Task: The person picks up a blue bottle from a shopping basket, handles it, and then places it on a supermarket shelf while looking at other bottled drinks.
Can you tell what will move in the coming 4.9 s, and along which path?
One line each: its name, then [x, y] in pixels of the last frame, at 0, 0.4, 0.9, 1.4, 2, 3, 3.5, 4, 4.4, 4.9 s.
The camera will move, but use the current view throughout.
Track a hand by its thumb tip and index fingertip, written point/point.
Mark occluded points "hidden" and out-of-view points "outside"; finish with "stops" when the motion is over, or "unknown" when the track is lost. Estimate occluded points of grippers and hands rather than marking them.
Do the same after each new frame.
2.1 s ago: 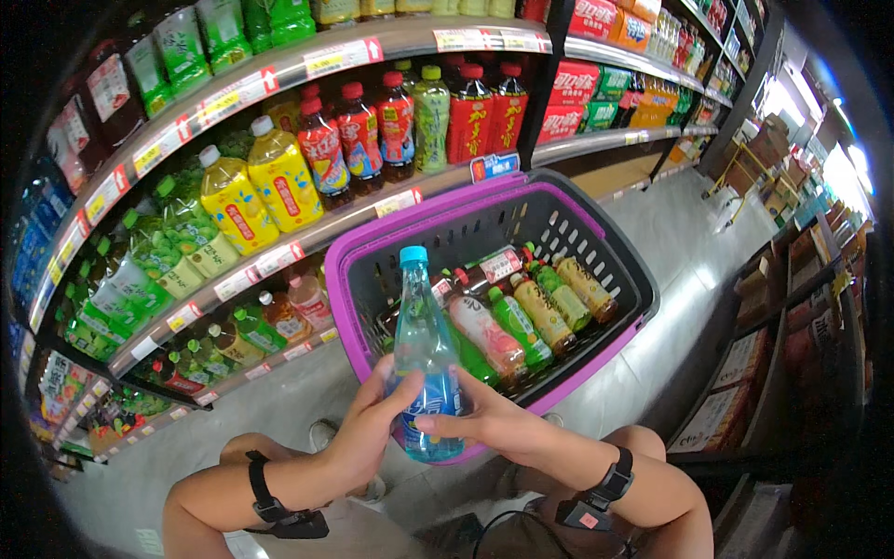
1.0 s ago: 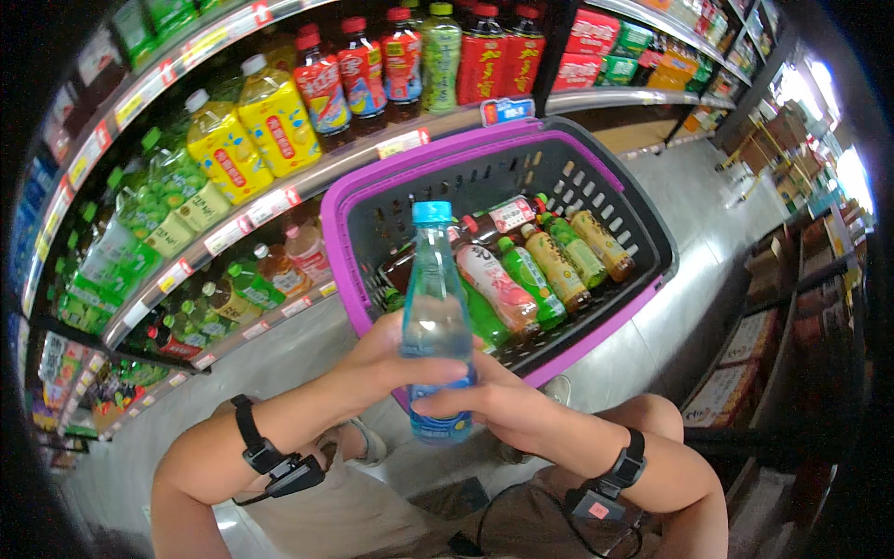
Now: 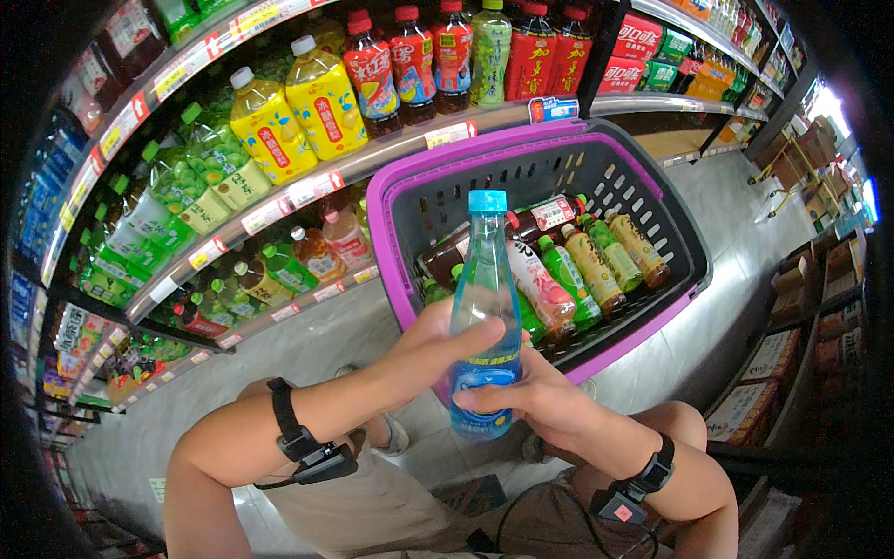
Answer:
clear blue bottle with turquoise cap: [486, 321] [485, 317] [546, 271] [606, 255] [579, 224] [561, 258] [485, 288] [478, 280] [474, 272] [490, 265]
left hand: [498, 322]/[511, 307] [500, 316]/[509, 299] [566, 245]/[578, 261] [638, 242]/[637, 245] [604, 191]/[615, 215] [590, 232]/[591, 248] [503, 265]/[510, 278] [483, 246]/[505, 267] [476, 230]/[505, 260] [471, 225]/[502, 239]
right hand: [460, 402]/[455, 359] [462, 398]/[458, 351] [727, 359]/[675, 365] outside/[654, 555] outside/[674, 546] [610, 424]/[657, 418] [519, 367]/[524, 366] [524, 347]/[525, 340] [525, 342]/[528, 337] [529, 341]/[524, 324]

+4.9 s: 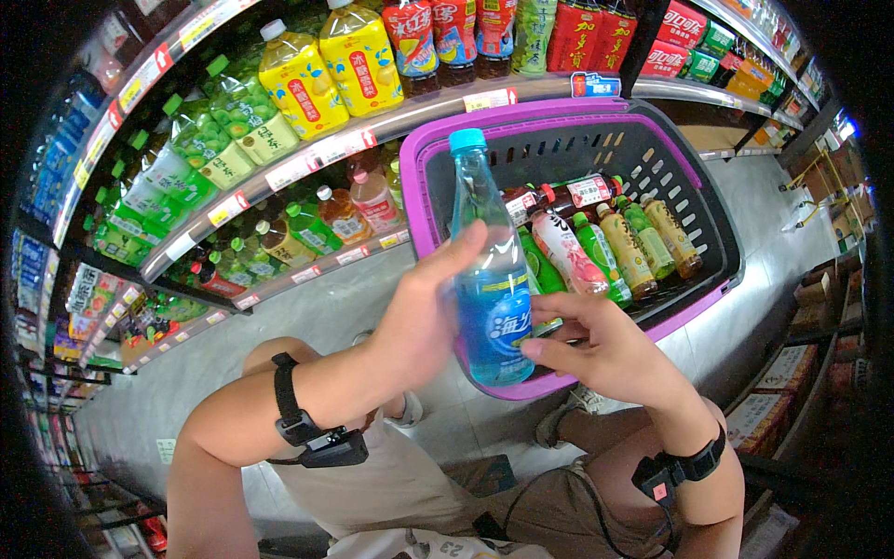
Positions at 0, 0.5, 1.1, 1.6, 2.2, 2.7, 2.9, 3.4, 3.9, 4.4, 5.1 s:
clear blue bottle with turquoise cap: [490, 266] [514, 259] [513, 264] [525, 255] [521, 297] [521, 280] [517, 283] [529, 296] [507, 288] [502, 286] [484, 284]
left hand: [471, 225]/[502, 239] [464, 232]/[509, 232] [473, 286]/[477, 236] [476, 271]/[483, 226] [501, 352]/[546, 304] [525, 346]/[537, 310] [525, 367]/[541, 303] [548, 404]/[555, 305] [535, 392]/[535, 327] [530, 382]/[526, 300] [512, 362]/[509, 307]
right hand: [529, 341]/[524, 324] [519, 335]/[527, 326] [506, 344]/[500, 315] [525, 346]/[507, 318] [546, 403]/[497, 324] [497, 400]/[473, 324] [487, 405]/[470, 331] [504, 430]/[486, 335] [480, 420]/[467, 344] [476, 421]/[459, 352] [457, 402]/[444, 347]

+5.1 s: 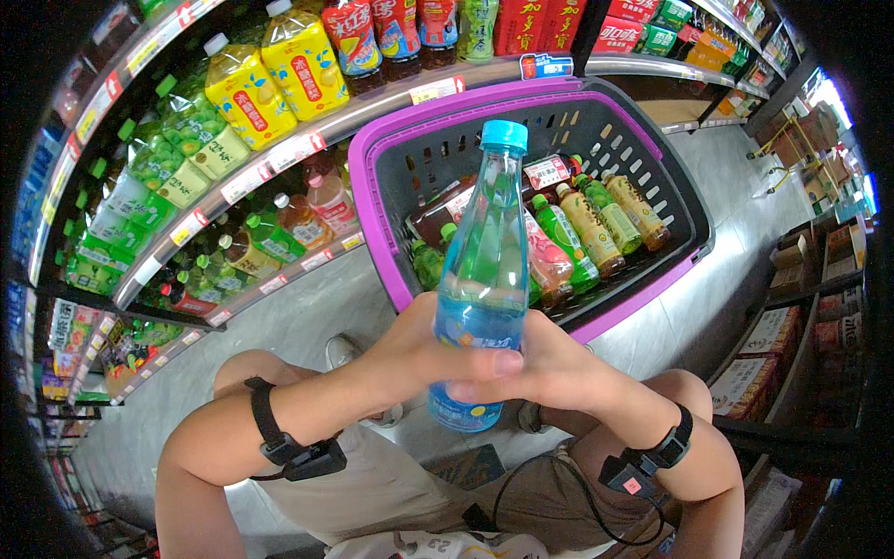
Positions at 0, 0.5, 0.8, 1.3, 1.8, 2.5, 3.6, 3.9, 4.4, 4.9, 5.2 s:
clear blue bottle with turquoise cap: [483, 284] [485, 282] [488, 282] [488, 279] [482, 279] [480, 262] [455, 251] [452, 250] [442, 247] stops
left hand: [512, 362]/[509, 307] [517, 358]/[516, 317] [515, 372]/[514, 298] [517, 358]/[519, 304] [511, 366]/[508, 287] [514, 366]/[513, 267] [491, 315]/[497, 280] [489, 311]/[493, 275] [480, 291]/[480, 276] [487, 296]/[481, 283] [487, 285]/[480, 276]
right hand: [456, 402]/[443, 346] [458, 403]/[441, 344] [461, 407]/[446, 339] [459, 398]/[447, 343] [466, 407]/[450, 342] [476, 405]/[452, 336] [461, 364]/[485, 351] [463, 358]/[470, 348] [452, 335]/[479, 364] [454, 352]/[502, 372] [461, 338]/[511, 356]

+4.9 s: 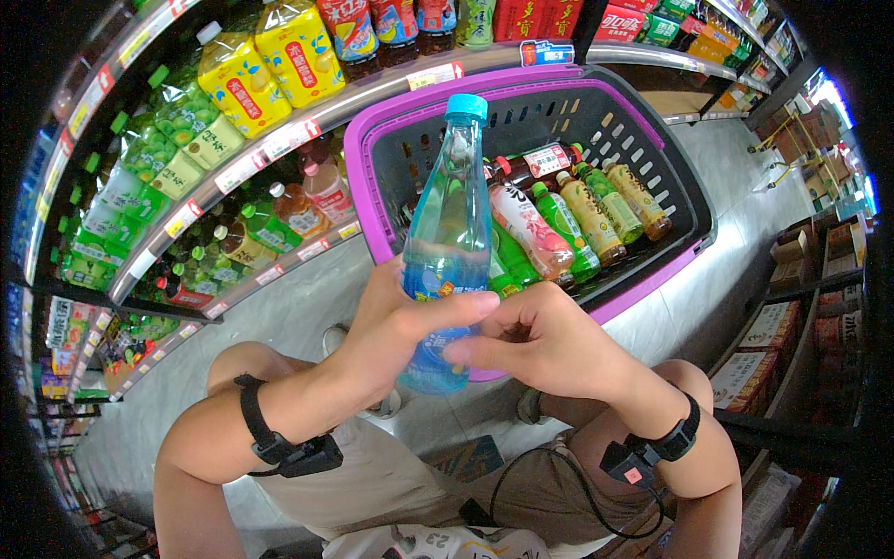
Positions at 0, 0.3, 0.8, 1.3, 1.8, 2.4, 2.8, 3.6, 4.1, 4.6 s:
left hand: [487, 296]/[482, 283] [488, 285]/[480, 276] [481, 271]/[473, 267] [474, 275]/[473, 264] [474, 277]/[472, 269] [492, 288]/[491, 279] [492, 288]/[490, 275] [481, 280]/[479, 272] stops
right hand: [454, 352]/[502, 372] [462, 338]/[512, 356] [487, 319]/[521, 340] [487, 320]/[520, 340] [475, 327]/[513, 347] [482, 333]/[523, 356] [474, 345]/[514, 368] [463, 339]/[498, 365] stops

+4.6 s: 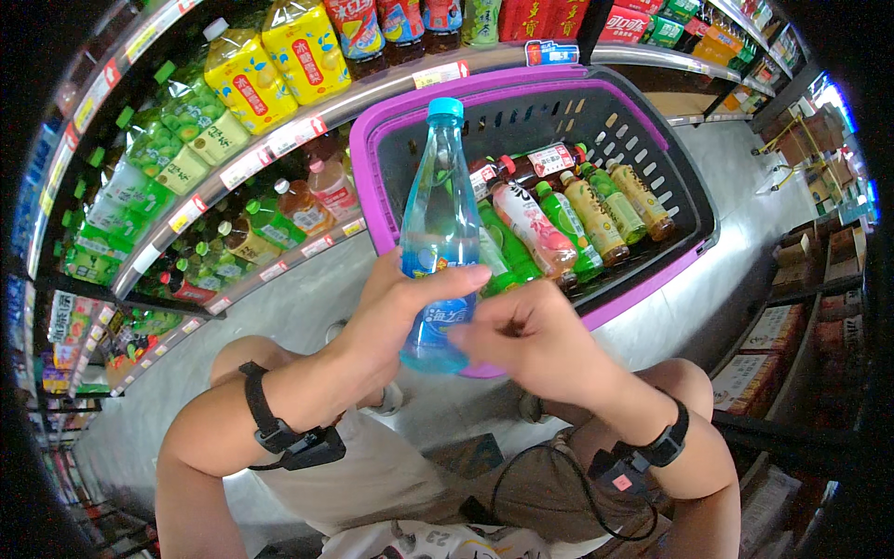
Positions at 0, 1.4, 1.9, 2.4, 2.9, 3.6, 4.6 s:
clear blue bottle with turquoise cap: [440, 245] [441, 245] [459, 245] [488, 246] [472, 253] [455, 256] [444, 238]
left hand: [479, 274]/[472, 268] [482, 273]/[476, 269] [502, 276]/[492, 270] [528, 282]/[515, 271] [511, 288]/[501, 278] [496, 287]/[490, 275] [426, 219]/[466, 238]
right hand: [460, 339]/[491, 364] [460, 346]/[485, 369] [497, 322]/[524, 352] [514, 345]/[549, 369] [502, 350]/[545, 377] [482, 354]/[530, 369] [496, 288]/[486, 254]

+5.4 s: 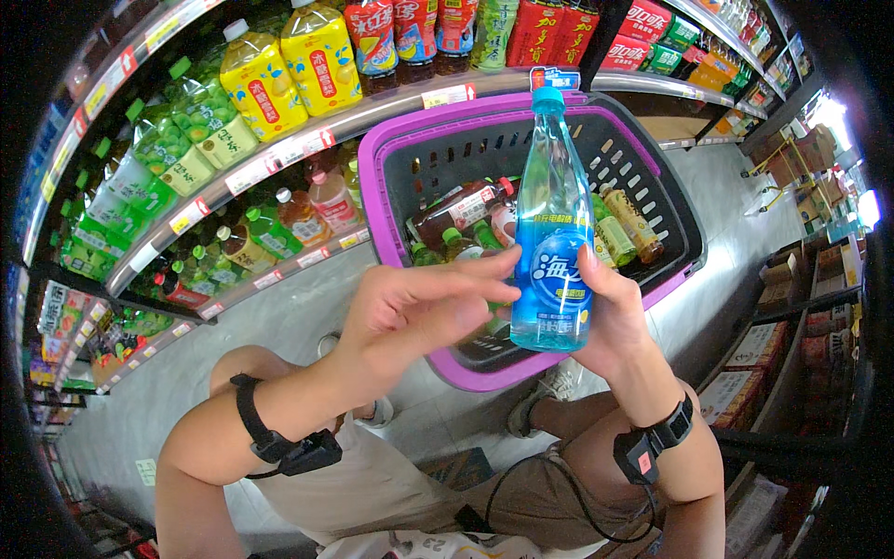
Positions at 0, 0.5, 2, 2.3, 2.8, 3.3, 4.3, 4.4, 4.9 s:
clear blue bottle with turquoise cap: [553, 228] [554, 236] [464, 256] [474, 266] [500, 286] [582, 268] hidden hidden hidden
left hand: [474, 304]/[515, 294] [468, 285]/[505, 311] [452, 312]/[444, 264] [468, 293]/[494, 292] [476, 339]/[479, 294] [484, 362]/[492, 365] [611, 430]/[614, 436] [572, 393]/[573, 396] [497, 252]/[472, 233]
right hand: [580, 244]/[520, 243] [573, 254]/[517, 247] [538, 296]/[489, 265] [577, 337]/[532, 309] [505, 311]/[496, 300] [578, 285]/[601, 267] [715, 558]/[736, 549] [683, 547]/[707, 535] [703, 557]/[711, 553]

